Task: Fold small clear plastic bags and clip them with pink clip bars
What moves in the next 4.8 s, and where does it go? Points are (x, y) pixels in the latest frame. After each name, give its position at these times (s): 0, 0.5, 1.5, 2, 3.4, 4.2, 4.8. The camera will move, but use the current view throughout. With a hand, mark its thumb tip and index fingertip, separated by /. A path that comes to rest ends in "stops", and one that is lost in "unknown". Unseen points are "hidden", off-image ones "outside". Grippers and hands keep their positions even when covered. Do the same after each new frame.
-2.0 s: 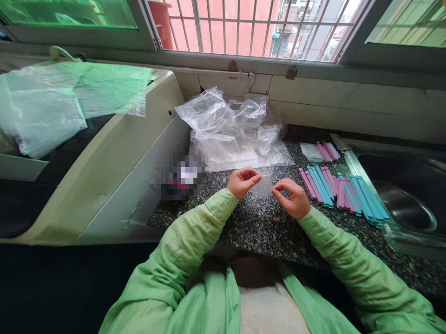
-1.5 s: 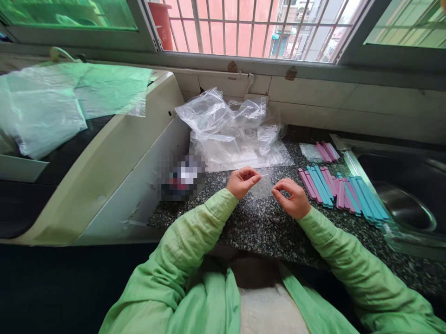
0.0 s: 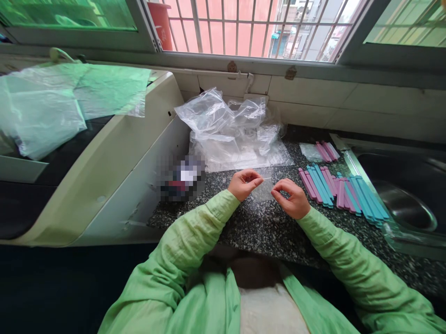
small clear plastic bag: (262, 189) (262, 190) (263, 194) (265, 197) (270, 190) (273, 188) (264, 184)
left hand: (267, 180)/(261, 182) (268, 180)/(262, 183) (269, 185)/(264, 187) (271, 188)/(266, 190) (272, 190)/(265, 189) (272, 191)/(263, 194) (265, 180)/(260, 184)
right hand: (272, 190)/(274, 195) (272, 191)/(275, 197) (273, 191)/(273, 195) (275, 189)/(276, 193) (282, 184)/(283, 189) (286, 182)/(287, 186) (291, 179)/(292, 182)

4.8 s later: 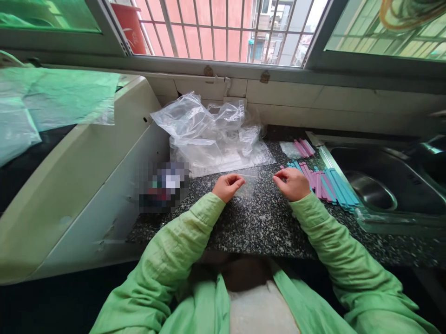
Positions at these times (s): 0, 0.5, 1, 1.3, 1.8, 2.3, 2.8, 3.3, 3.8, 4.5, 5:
small clear plastic bag: (247, 185) (245, 184) (245, 182) (246, 188) (245, 197) stops
pink clip bar: (286, 177) (282, 177) (274, 173) (254, 181) (246, 185) stops
left hand: (248, 181)/(244, 184) (246, 179)/(243, 183) (242, 177)/(243, 181) (243, 182)/(246, 187) (246, 188)/(247, 189) (244, 169)/(246, 191) stops
right hand: (273, 177)/(274, 180) (279, 178)/(285, 180) (277, 176)/(281, 178) (262, 183)/(264, 184) (254, 189)/(256, 189) (253, 191)/(255, 192) (250, 193)/(256, 192) (252, 194)/(258, 197) (252, 194)/(258, 197) (253, 195)/(258, 198) (253, 192)/(257, 194)

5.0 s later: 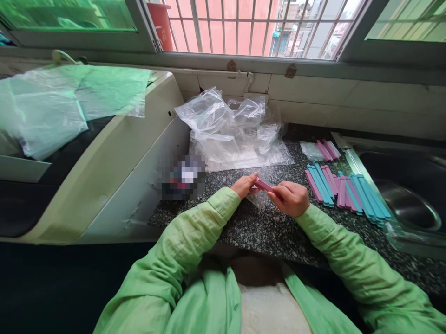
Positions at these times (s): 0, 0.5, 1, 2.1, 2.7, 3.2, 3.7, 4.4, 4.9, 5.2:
small clear plastic bag: (258, 198) (259, 197) (256, 192) (251, 186) (248, 184) (248, 184) (247, 184) (249, 185) stops
pink clip bar: (265, 186) (267, 185) (267, 183) (278, 181) (278, 179) (278, 179) (277, 179) (278, 180) (281, 183) (280, 184)
left hand: (260, 169)/(262, 189) (262, 169)/(263, 187) (256, 164)/(258, 183) (245, 159)/(251, 175) (241, 157)/(248, 173) (240, 157)/(246, 171) (239, 156)/(243, 170) (242, 157)/(248, 173) (246, 158)/(251, 176) (246, 158)/(252, 177)
right hand: (269, 192)/(273, 193) (272, 191)/(275, 190) (278, 188)/(280, 186) (289, 185)/(293, 184) (291, 186)/(294, 182) (293, 186)/(295, 182) (293, 185)/(295, 182) (291, 186)/(294, 183) (282, 187)/(286, 183) (278, 187)/(280, 182)

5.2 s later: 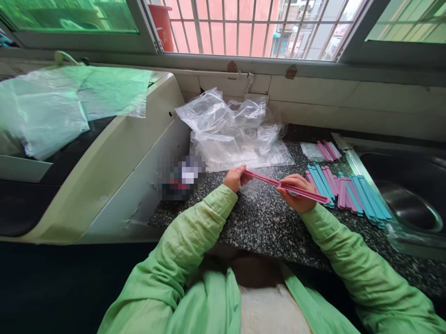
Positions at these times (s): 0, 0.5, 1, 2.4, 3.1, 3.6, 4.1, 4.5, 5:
small clear plastic bag: (252, 186) (252, 186) (257, 185) (259, 189) (260, 188) (257, 188) (259, 189) stops
pink clip bar: (280, 185) (279, 184) (288, 181) (279, 185) (277, 186) (278, 184) (267, 180) (262, 177) (264, 179)
left hand: (246, 159)/(252, 177) (250, 160)/(253, 178) (257, 177)/(256, 179) (262, 177)/(259, 180) (261, 176)/(258, 180) (258, 174)/(257, 177) (260, 176)/(258, 179) (261, 176)/(259, 179) (264, 177)/(261, 180)

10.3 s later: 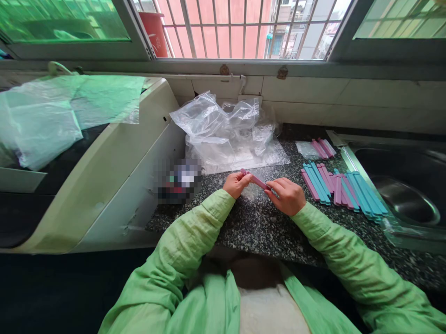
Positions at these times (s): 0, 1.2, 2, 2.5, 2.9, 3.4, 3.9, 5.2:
small clear plastic bag: (254, 190) (258, 190) (258, 191) (258, 190) (259, 190) (259, 190) (262, 189) (267, 185)
pink clip bar: (256, 181) (260, 181) (261, 182) (261, 181) (261, 182) (261, 182) (263, 182) (270, 177)
left hand: (254, 173)/(253, 182) (258, 178)/(253, 182) (258, 179)/(253, 183) (257, 179)/(254, 181) (257, 179)/(254, 181) (257, 178)/(255, 181) (262, 184)/(256, 185) (265, 190)/(257, 194)
right hand: (266, 190)/(265, 186) (270, 188)/(270, 189) (270, 187)/(270, 189) (271, 187)/(272, 188) (271, 187)/(272, 188) (271, 187)/(272, 188) (271, 187)/(273, 189) (278, 182)/(278, 183)

